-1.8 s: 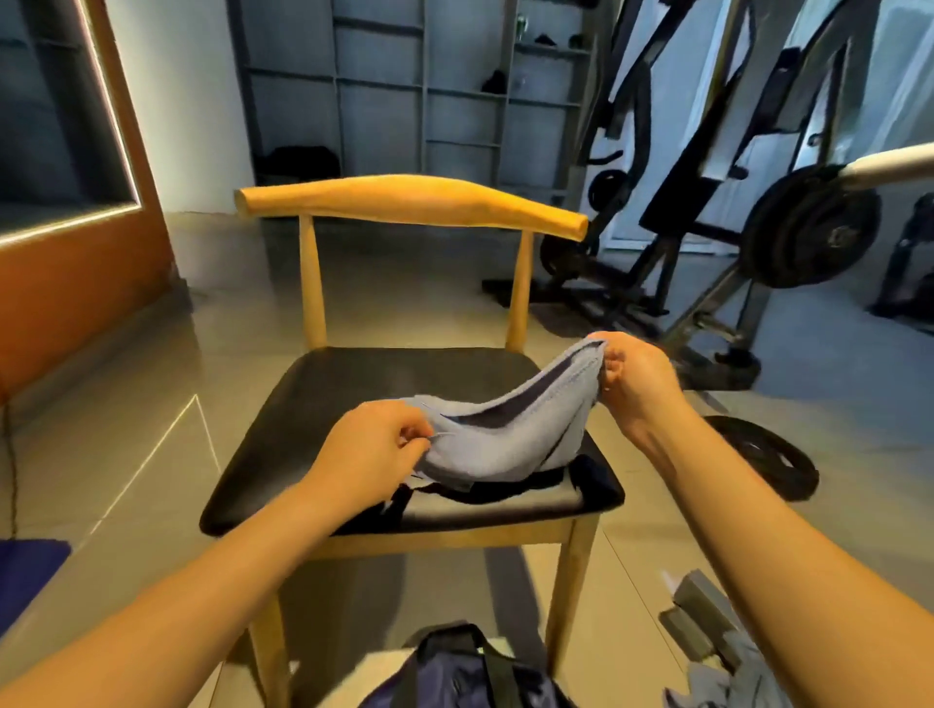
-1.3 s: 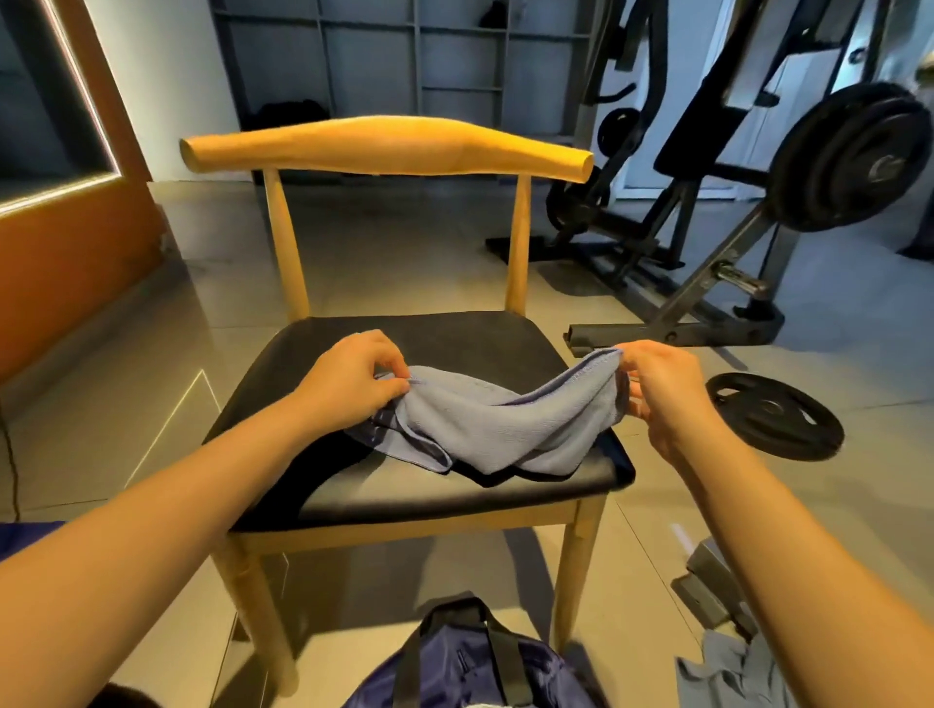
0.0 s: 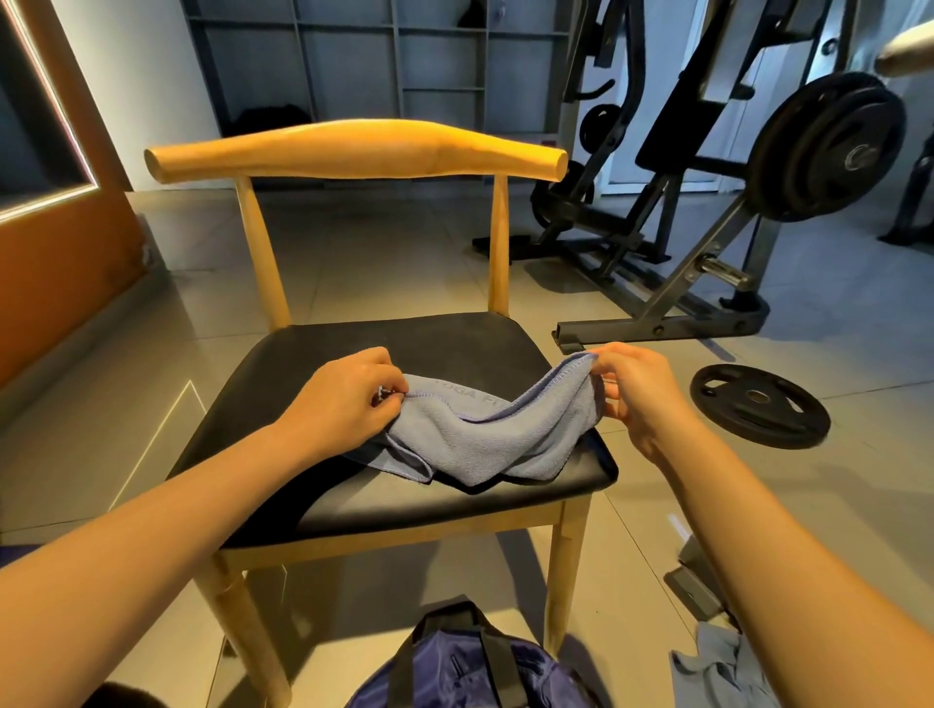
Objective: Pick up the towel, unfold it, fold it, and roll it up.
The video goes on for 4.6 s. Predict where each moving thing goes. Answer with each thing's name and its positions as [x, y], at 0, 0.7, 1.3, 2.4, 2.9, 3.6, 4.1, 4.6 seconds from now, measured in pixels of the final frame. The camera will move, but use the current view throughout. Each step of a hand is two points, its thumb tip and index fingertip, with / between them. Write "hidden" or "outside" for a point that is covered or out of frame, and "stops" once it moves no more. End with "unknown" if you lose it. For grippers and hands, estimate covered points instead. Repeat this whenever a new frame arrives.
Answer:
light blue towel: [489, 431] [493, 428] [472, 436] [468, 438] [465, 439] [420, 361] [336, 347] [361, 337]
left hand: [402, 394]/[409, 393] [395, 375]/[392, 385] [364, 422]/[355, 399] [373, 472]/[369, 464] [371, 484]/[373, 475] [229, 272]/[241, 284] outside [48, 152]/[72, 124]
right hand: [591, 370]/[574, 361] [602, 371]/[585, 360] [605, 384]/[590, 371] [607, 378]/[597, 373] [605, 378]/[597, 375] [577, 274]/[563, 266] [549, 32]/[529, 13] [573, 99]/[557, 81]

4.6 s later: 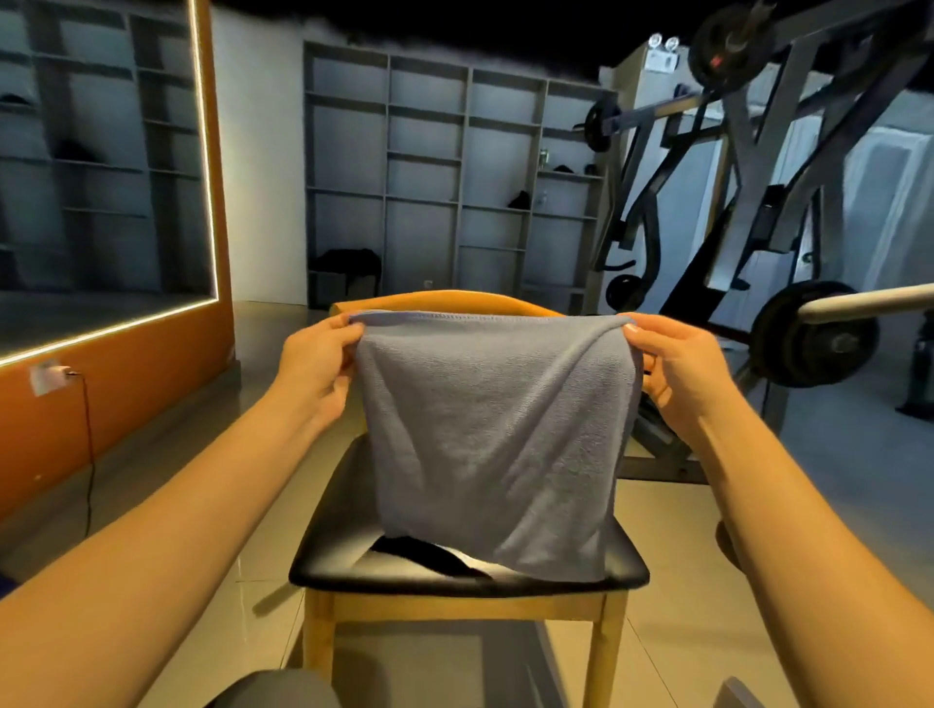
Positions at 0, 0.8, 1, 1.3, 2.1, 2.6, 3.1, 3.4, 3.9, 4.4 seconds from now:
light blue towel: [496, 438] [466, 540] [456, 538] [454, 533] [457, 505] [458, 507] [466, 506] [466, 514] [468, 509] [473, 484]
left hand: [359, 327]/[365, 313] [380, 424]/[379, 439] [383, 432]/[379, 442] [390, 433]/[379, 431] [378, 543]/[365, 534] [362, 565]/[362, 556] [345, 558]/[351, 562] [360, 585]/[367, 566] [362, 531]/[365, 536] [372, 431]/[377, 440]
right hand: [624, 330]/[615, 321] [534, 423]/[533, 422] [525, 440]/[526, 441] [526, 444]/[534, 444] [557, 544]/[563, 560] [550, 565]/[544, 565] [584, 565]/[583, 572] [583, 576]/[580, 569] [574, 560]/[573, 558] [575, 458]/[571, 460]

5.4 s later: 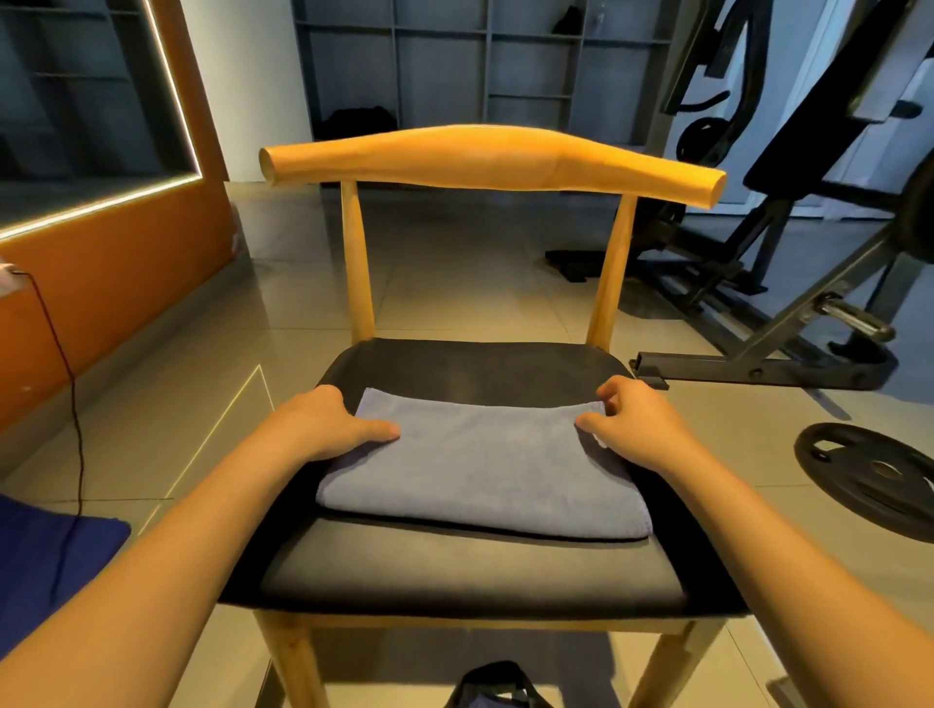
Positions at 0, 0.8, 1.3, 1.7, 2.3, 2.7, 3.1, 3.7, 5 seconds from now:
light blue towel: [482, 464] [493, 429] [508, 457] [505, 463] [501, 461] [493, 466] [494, 475] stops
left hand: [398, 425]/[345, 443] [424, 309]/[428, 282] [527, 580]/[505, 532] [493, 575]/[495, 550] [461, 513]/[475, 511] [482, 571]/[480, 516] [454, 545]/[438, 560] [444, 540]/[438, 543] [441, 509]/[419, 509]
right hand: [578, 416]/[600, 407] [579, 477]/[570, 472] [594, 483]/[605, 485] [568, 514]/[569, 508] [563, 538]/[550, 501] [560, 521]/[549, 509] [567, 517]/[572, 527] [566, 518]/[575, 517] [550, 504]/[566, 506]

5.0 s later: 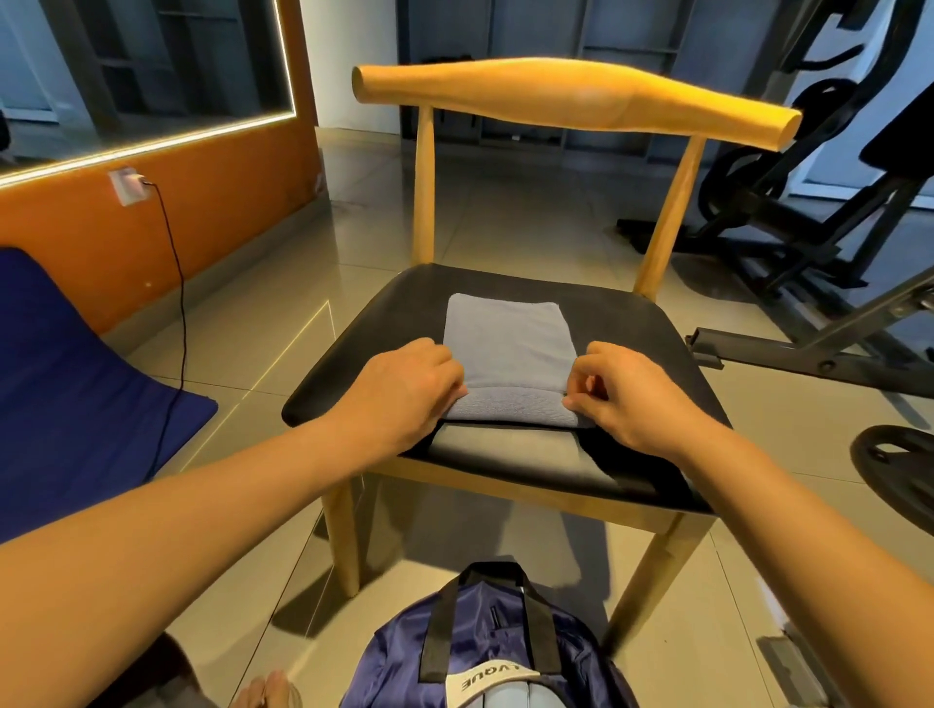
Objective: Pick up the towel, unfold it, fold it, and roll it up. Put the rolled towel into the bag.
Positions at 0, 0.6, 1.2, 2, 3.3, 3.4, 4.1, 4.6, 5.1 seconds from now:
light blue towel: [511, 365] [509, 362] [502, 367] [501, 373] [521, 363] [518, 361] [529, 354] [529, 352] [546, 376]
left hand: [467, 385]/[449, 386] [451, 369]/[438, 397] [465, 398]/[451, 391] [454, 361]/[439, 364] [503, 347]/[508, 345] [505, 336]/[507, 339] [521, 327]/[521, 343] [538, 317]/[491, 334] [552, 309]/[514, 329]
right hand: [562, 399]/[575, 402] [566, 391]/[573, 405] [547, 391]/[569, 404] [548, 379]/[563, 384] [545, 350]/[552, 374] [537, 351]/[544, 357] [551, 342]/[546, 337] [564, 336]/[555, 344] [563, 376]/[574, 339]

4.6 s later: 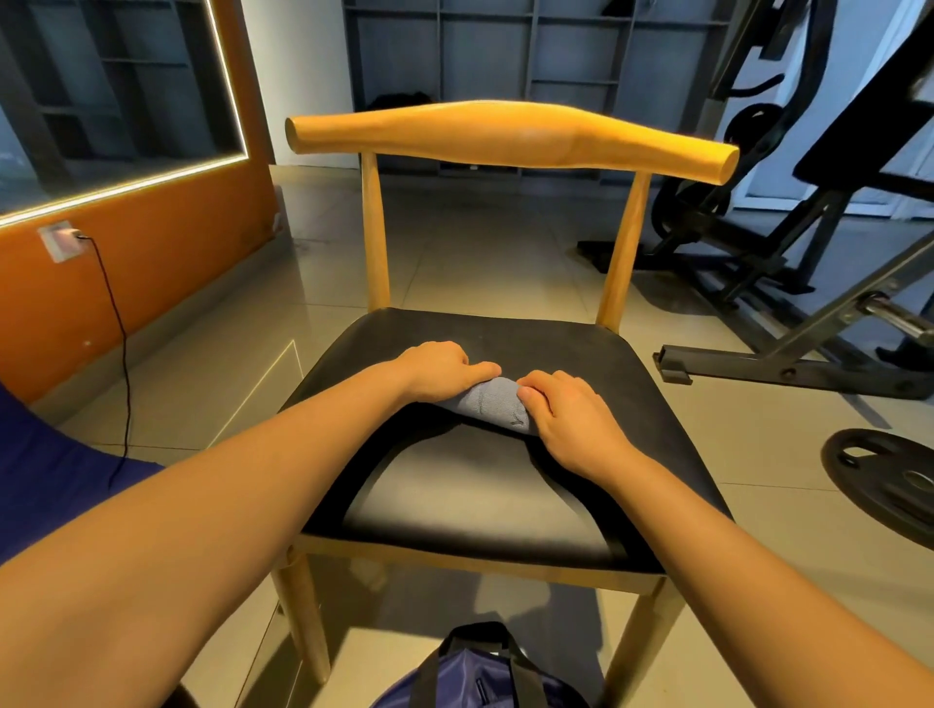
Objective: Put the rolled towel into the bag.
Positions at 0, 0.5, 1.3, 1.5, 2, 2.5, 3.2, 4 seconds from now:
light blue towel: [492, 403] [509, 436] [579, 688] outside outside outside outside outside
navy duffel bag: [479, 677] [479, 677] [479, 677] [479, 677] [479, 677] [479, 677] outside outside
left hand: [499, 364]/[451, 387] [509, 365]/[471, 387] [570, 499]/[541, 509] [567, 579]/[547, 582] outside outside outside outside
right hand: [526, 385]/[519, 392] [525, 437]/[535, 392] [553, 660]/[532, 622] outside/[558, 644] outside outside outside outside

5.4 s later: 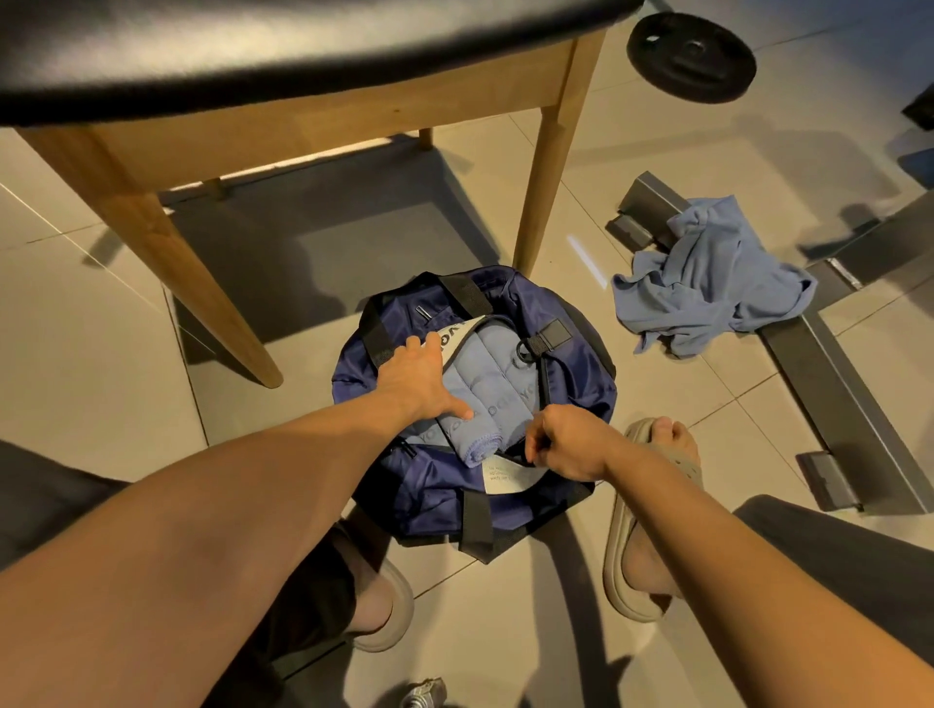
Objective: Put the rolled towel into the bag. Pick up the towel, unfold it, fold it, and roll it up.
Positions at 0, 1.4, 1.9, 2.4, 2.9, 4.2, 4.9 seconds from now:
light blue towel: [686, 292] [709, 263] [707, 276] [759, 171] outside outside outside
navy duffel bag: [476, 409] [460, 337] stops
left hand: [475, 418]/[433, 351] [630, 294]/[621, 287] [650, 310]/[643, 322] [755, 46]/[753, 63] outside outside outside
right hand: [547, 456]/[536, 465] [696, 304]/[689, 301] [703, 327]/[700, 323] [820, 155]/[853, 160] outside outside outside

